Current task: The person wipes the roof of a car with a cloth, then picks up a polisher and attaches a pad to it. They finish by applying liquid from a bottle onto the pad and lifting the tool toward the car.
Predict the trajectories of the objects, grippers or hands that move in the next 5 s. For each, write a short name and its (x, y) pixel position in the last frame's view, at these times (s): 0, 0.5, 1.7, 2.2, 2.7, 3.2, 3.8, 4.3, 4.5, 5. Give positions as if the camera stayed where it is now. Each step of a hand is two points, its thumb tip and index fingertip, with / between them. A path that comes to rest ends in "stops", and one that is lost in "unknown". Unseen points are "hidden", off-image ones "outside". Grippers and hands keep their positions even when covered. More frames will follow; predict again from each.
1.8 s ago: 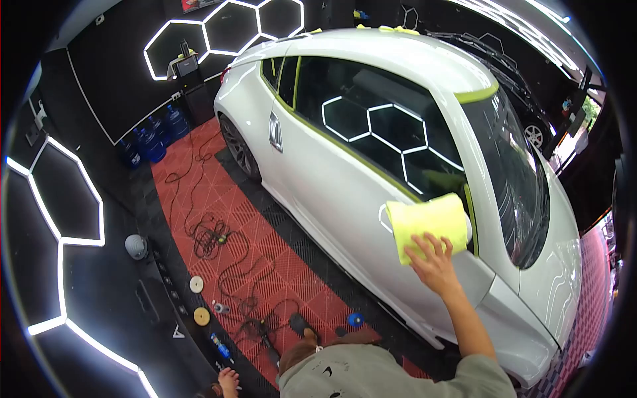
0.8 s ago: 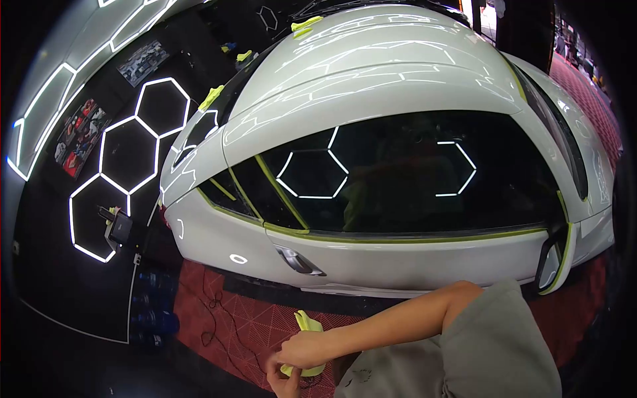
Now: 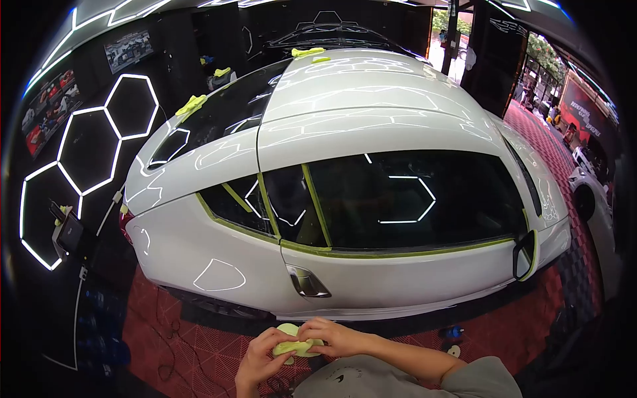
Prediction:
yellow microfiber cloth: (295, 344) (309, 337) (319, 317) (316, 319) (341, 390) (303, 357) (277, 331) (328, 298) (288, 290) (347, 314)
left hand: (296, 351)/(294, 338) (289, 346)/(268, 340) (229, 327)/(232, 321) (222, 330)/(224, 324) (244, 340)/(247, 328) (286, 356)/(287, 334) (267, 309)/(236, 266) (255, 350)/(256, 341) (199, 338)/(220, 320) (265, 344)/(257, 328)
right hand: (310, 349)/(300, 335) (339, 326)/(345, 313) (401, 256)/(396, 255) (413, 256)/(410, 254) (414, 335)/(406, 337) (315, 310)/(306, 307) (275, 300)/(252, 277) (355, 247)/(346, 240) (362, 235)/(346, 232) (345, 305)/(338, 305)

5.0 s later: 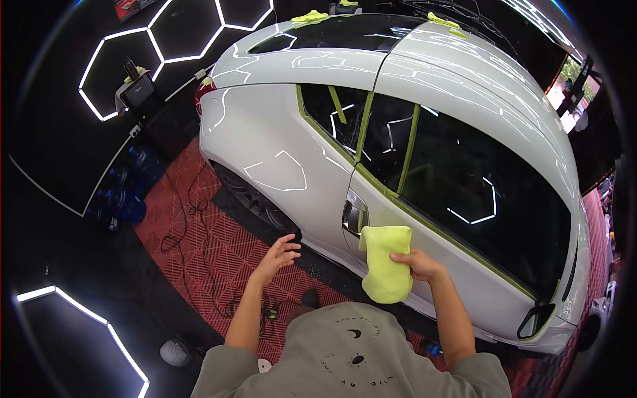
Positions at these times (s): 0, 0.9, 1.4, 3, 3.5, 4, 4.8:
yellow microfiber cloth: (386, 262) (332, 252) (338, 245) hidden hidden hidden (482, 181)
left hand: (294, 250)/(293, 232) (263, 243)/(270, 247) (352, 270)/(335, 224) unknown
right hand: (391, 252)/(382, 249) (397, 235)/(391, 232) (365, 246)/(353, 238) unknown

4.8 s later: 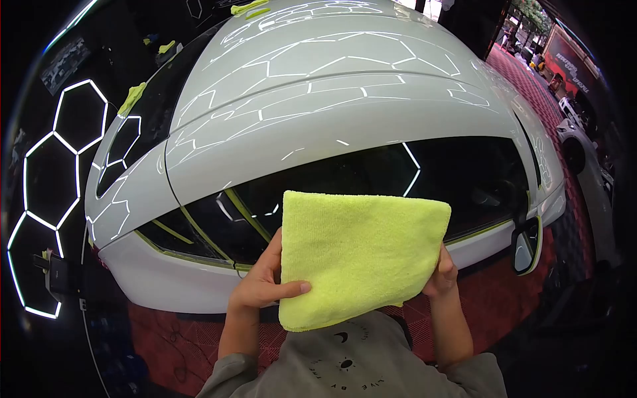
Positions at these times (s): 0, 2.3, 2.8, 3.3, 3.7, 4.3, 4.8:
yellow microfiber cloth: (358, 257) hidden (206, 86) (532, 126) (505, 91) (495, 81) (340, 26)

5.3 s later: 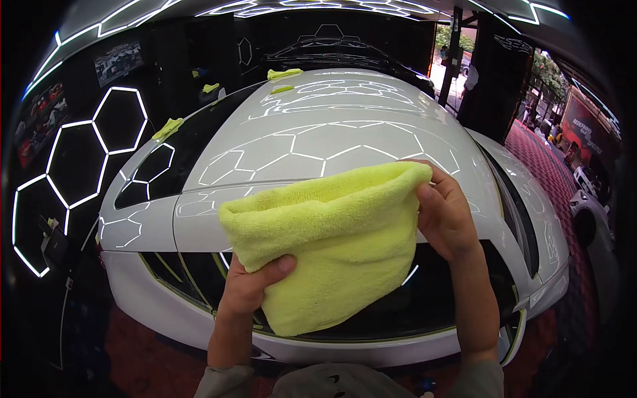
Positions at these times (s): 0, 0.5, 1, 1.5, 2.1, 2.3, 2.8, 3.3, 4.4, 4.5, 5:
yellow microfiber cloth: (333, 244) (476, 288) (485, 181) (468, 167) (467, 159) (344, 132) (459, 131) (491, 122) (390, 105) (398, 105) (367, 94)
left hand: (289, 265)/(285, 220) (326, 258)/(332, 217) (244, 198)/(243, 185) (185, 238)/(183, 222) (228, 211)/(222, 191) (227, 211)/(221, 193) (233, 208)/(222, 190) (242, 214)/(229, 195) (230, 214)/(217, 194) (228, 213)/(216, 194) (221, 201)/(214, 186)
right hand: (419, 201)/(392, 172) (509, 297)/(497, 264) (457, 165)/(462, 145) (442, 159)/(442, 142) (438, 144)/(443, 135) (318, 150)/(310, 136) (437, 118)/(440, 124) (507, 107)/(497, 104) (367, 111)/(365, 107) (384, 120)/(377, 107) (336, 89)/(351, 95)

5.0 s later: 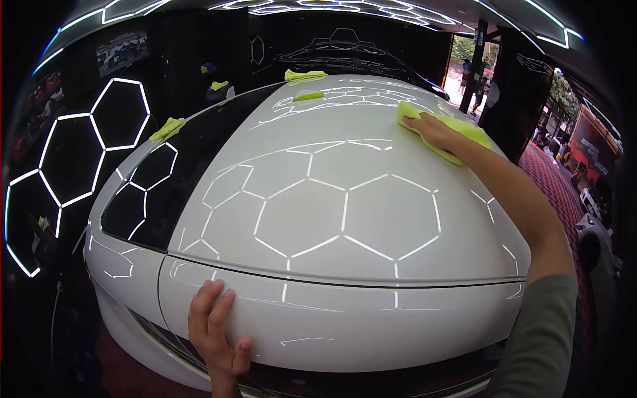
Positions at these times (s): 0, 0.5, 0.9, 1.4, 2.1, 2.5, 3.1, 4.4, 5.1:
yellow microfiber cloth: (444, 131) (415, 131) (410, 119) (413, 124) (445, 131) (342, 106) (389, 107) (322, 111) (468, 126)
left hand: (249, 335)/(227, 290) (247, 328)/(228, 289) (254, 329)/(228, 287) (240, 324)/(227, 284) (137, 290)/(138, 270) (136, 262)/(140, 244) (135, 263)/(141, 246) (132, 271)/(132, 253) (136, 272)/(131, 260)
right hand: (407, 117)/(419, 126) (400, 130)/(417, 126) (367, 112)/(383, 117) (414, 126)/(416, 125) (423, 127)/(436, 105) (322, 99)/(332, 104) (358, 96)/(366, 99) (303, 124)/(304, 123) (447, 127)/(439, 120)

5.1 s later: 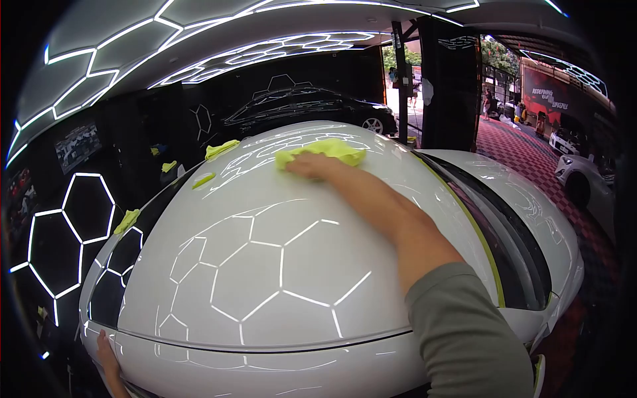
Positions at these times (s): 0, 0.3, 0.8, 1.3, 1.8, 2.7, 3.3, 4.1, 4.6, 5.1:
yellow microfiber cloth: (322, 154) (266, 179) (443, 178) (276, 183) (489, 204) outside outside (349, 391) outside outside
left hand: (105, 335)/(102, 329) (102, 346)/(95, 336) (121, 358)/(119, 344) (118, 360)/(121, 346) (119, 359)/(124, 347) unknown
right hand: (291, 169)/(292, 163) (258, 196)/(258, 191) (444, 182)/(438, 184) (268, 200)/(273, 188) (483, 178)/(481, 185) unknown

